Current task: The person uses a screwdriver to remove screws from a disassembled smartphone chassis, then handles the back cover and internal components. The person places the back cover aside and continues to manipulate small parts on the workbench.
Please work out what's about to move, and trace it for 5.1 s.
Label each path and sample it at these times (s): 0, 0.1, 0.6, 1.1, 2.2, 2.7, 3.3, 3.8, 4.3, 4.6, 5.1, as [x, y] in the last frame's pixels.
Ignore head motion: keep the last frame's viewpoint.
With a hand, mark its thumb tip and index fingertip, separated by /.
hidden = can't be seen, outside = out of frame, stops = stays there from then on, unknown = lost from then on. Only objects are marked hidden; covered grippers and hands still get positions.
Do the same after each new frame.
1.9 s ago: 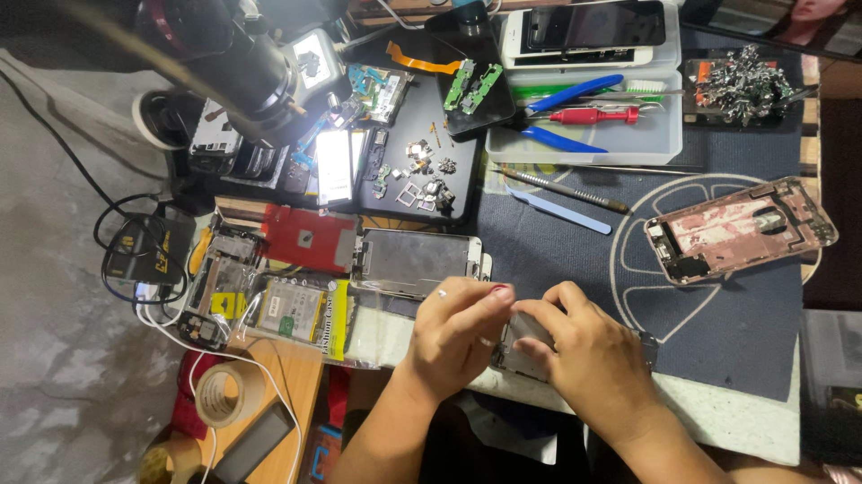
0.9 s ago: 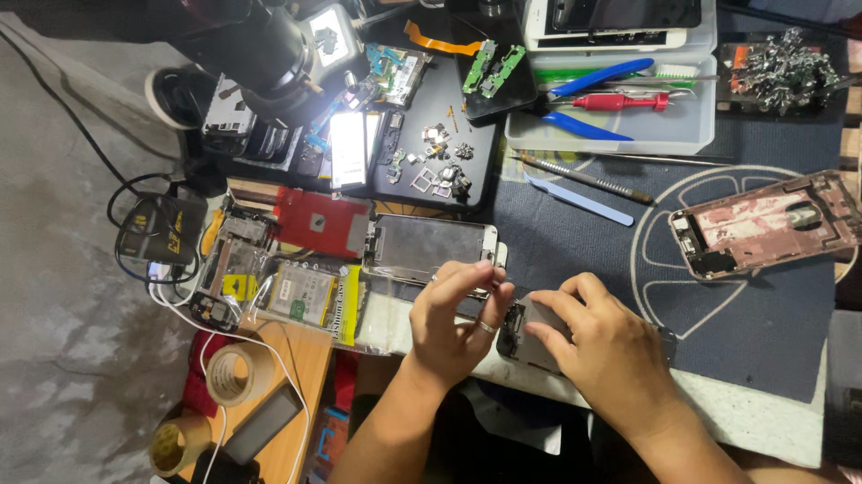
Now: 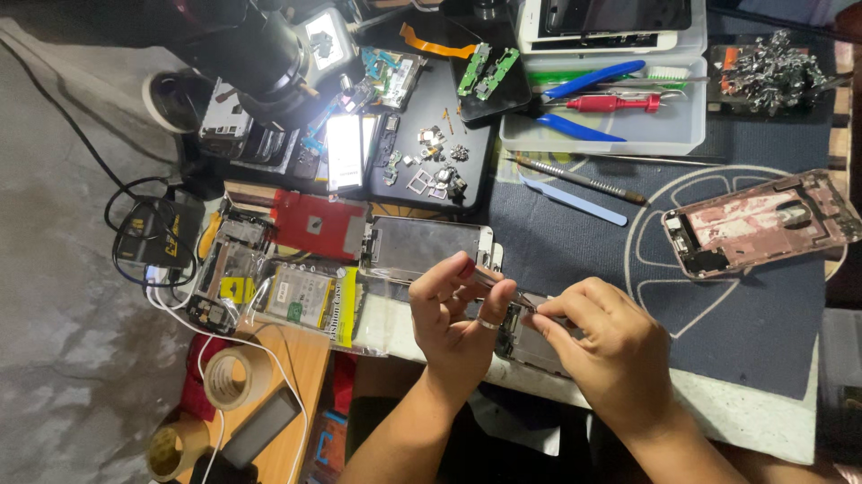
red-capped precision screwdriver: [498, 286] [500, 286] [425, 272] [463, 293] [464, 297] [465, 293] [509, 306] [628, 349] [645, 358] stops
black phone screen assembly with metal backplate: [552, 340] [552, 340] [565, 337] [588, 348] [585, 340] [575, 342] [565, 348] [565, 345] [555, 335] stops
left hand: [508, 290]/[459, 259] [507, 289]/[457, 256] [439, 274]/[390, 252] [467, 288]/[426, 256] [466, 283]/[434, 252] [465, 281]/[430, 249] [506, 300]/[467, 263] [625, 354]/[613, 345] [647, 363]/[648, 350] [648, 364]/[652, 353] [645, 373]/[672, 358]
right hand: [535, 316]/[547, 308] [536, 317]/[546, 302] [583, 396]/[592, 300] [645, 422]/[655, 324] [651, 404]/[678, 328] [640, 408]/[664, 330] [632, 409]/[646, 320] [625, 400]/[646, 314] [632, 399]/[642, 315] stops

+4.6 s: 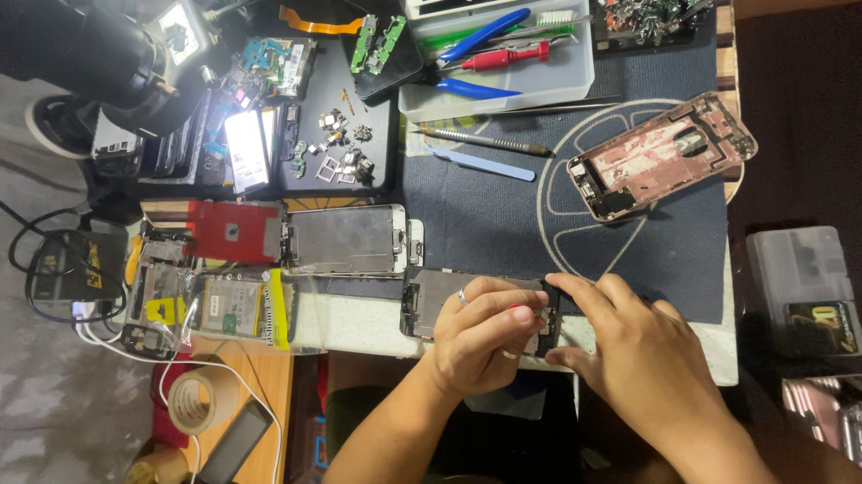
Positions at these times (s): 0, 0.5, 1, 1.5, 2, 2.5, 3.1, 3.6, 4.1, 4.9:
left hand: [543, 318]/[527, 306] [542, 328]/[548, 307] [550, 331]/[558, 310] [558, 334]/[568, 312] [565, 326]/[566, 303] [557, 320]/[561, 298] [543, 319]/[551, 297] [541, 321]/[548, 295] [545, 309]/[540, 284] [534, 300]/[504, 281]
right hand: [552, 357]/[551, 271] [546, 357]/[549, 272] [545, 357]/[552, 270] [550, 354]/[555, 269] [546, 353]/[554, 264] [546, 354]/[551, 264] [552, 319]/[559, 295] [554, 317]/[562, 299] [552, 316]/[556, 302] [553, 310]/[558, 302]

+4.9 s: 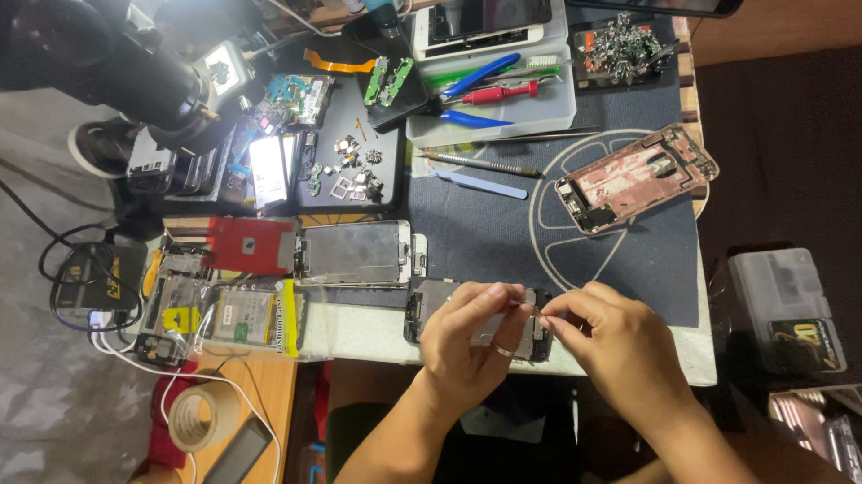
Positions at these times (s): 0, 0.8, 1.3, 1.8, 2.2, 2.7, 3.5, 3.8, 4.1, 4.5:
red-capped precision screwdriver: [523, 305] [515, 301] [513, 299] [510, 298] [528, 311] [529, 312] [525, 305] [538, 306] [550, 307] [554, 307]
left hand: [524, 307]/[496, 285] [518, 300]/[482, 272] [513, 298]/[475, 271] [508, 296]/[467, 268] [523, 314]/[501, 298] [536, 316]/[517, 304] [533, 307]/[517, 292] [541, 327]/[547, 300] [539, 327]/[564, 298] [547, 327]/[572, 299]
right hand: [544, 321]/[549, 314] [535, 330]/[554, 322] [534, 340]/[554, 325] [539, 333]/[553, 316] [541, 339]/[561, 309] [534, 337]/[556, 306] [533, 335]/[546, 310] [539, 331]/[556, 320] [541, 335]/[562, 321] [553, 331]/[556, 312]

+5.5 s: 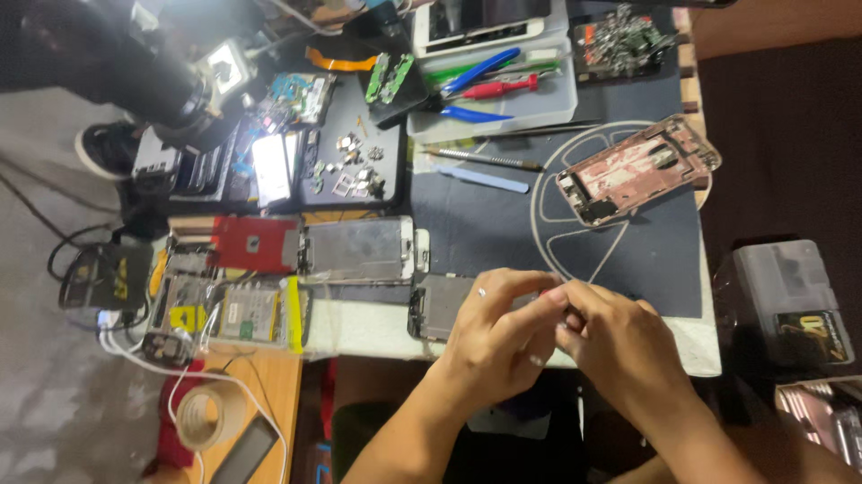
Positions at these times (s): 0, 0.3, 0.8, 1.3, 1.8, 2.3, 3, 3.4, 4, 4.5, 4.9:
red-capped precision screwdriver: hidden hidden hidden hidden hidden [530, 293] [528, 295] [520, 296] [536, 312] hidden hidden
left hand: [551, 323]/[559, 288] [548, 325]/[559, 288] [550, 320]/[557, 287] [548, 318]/[556, 284] [552, 306]/[547, 276] [540, 304]/[512, 276] [535, 303]/[508, 275] [522, 306]/[501, 280] [534, 319]/[523, 298] [537, 348]/[550, 324] [539, 342]/[549, 317]
right hand: [559, 326]/[558, 296] [554, 326]/[563, 298] [551, 331]/[562, 298] [546, 329]/[562, 300] [543, 327]/[557, 301] [544, 312]/[557, 305] [551, 320]/[556, 308] [555, 324]/[562, 304] [552, 331]/[562, 312] [553, 330]/[565, 316] [544, 336]/[548, 315]

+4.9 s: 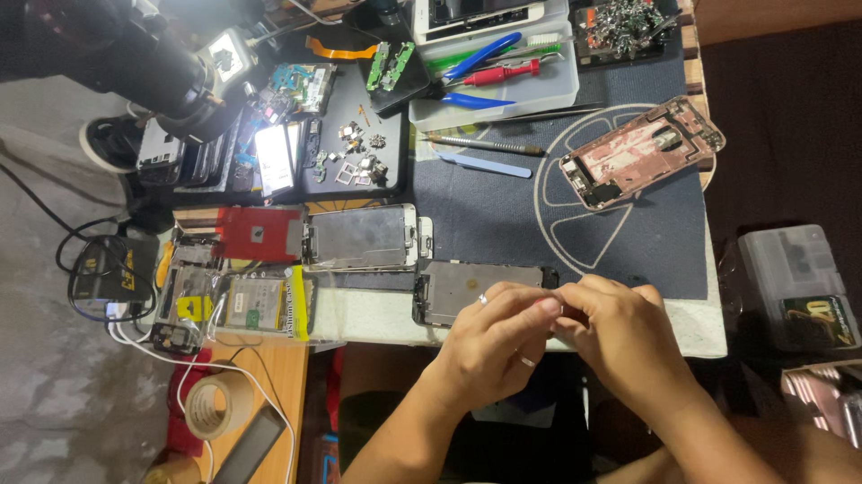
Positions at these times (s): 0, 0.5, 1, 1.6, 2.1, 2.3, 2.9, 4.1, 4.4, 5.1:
red-capped precision screwdriver: hidden hidden hidden hidden hidden hidden hidden [512, 293] [509, 293] [444, 287]
left hand: [543, 326]/[553, 298] [544, 326]/[550, 298] [549, 324]/[551, 295] [548, 318]/[550, 291] [546, 316]/[552, 290] [545, 316]/[546, 287] [543, 308]/[538, 285] [517, 292]/[483, 273] [505, 294]/[467, 271] [422, 273]/[397, 246]

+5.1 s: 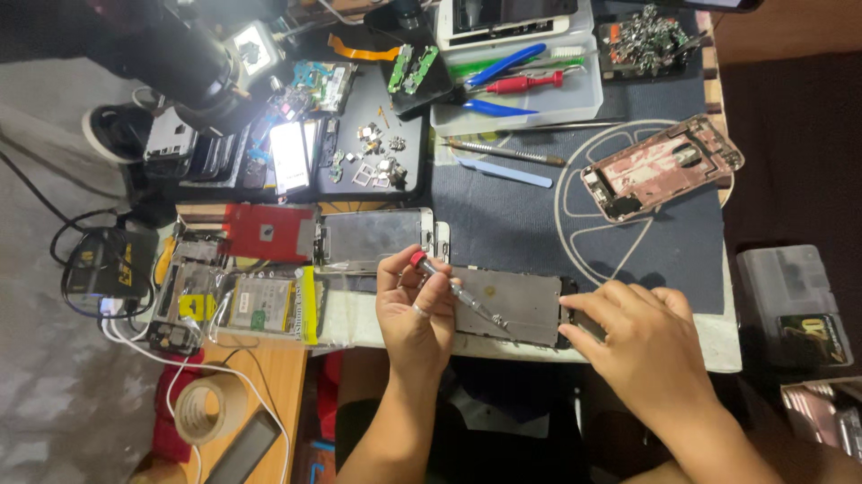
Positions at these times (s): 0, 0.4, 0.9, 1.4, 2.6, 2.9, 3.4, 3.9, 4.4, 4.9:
red-capped precision screwdriver: [461, 293] [426, 305] [419, 303] [424, 309] [454, 305] [448, 324] [429, 300] [437, 296] [441, 298] [443, 300]
small silver metal bracket: [566, 316] [568, 319] [579, 315] [550, 291] [297, 240] [285, 229] stops
left hand: [439, 279]/[414, 250] [407, 298]/[380, 267] [396, 294]/[374, 265] [404, 290]/[382, 261] [454, 296]/[431, 270] [429, 299]/[415, 275] [408, 289]/[382, 266] [418, 291]/[386, 269] [425, 294]/[391, 274] [426, 295]/[392, 276]
right hand: [560, 330]/[568, 306] [566, 337]/[568, 310] [569, 329]/[584, 302] [543, 308]/[556, 288] [296, 247]/[277, 225] [321, 228]/[319, 221] [568, 274]/[568, 262] [586, 329]/[587, 296] [559, 355]/[563, 265] [557, 346]/[573, 273]

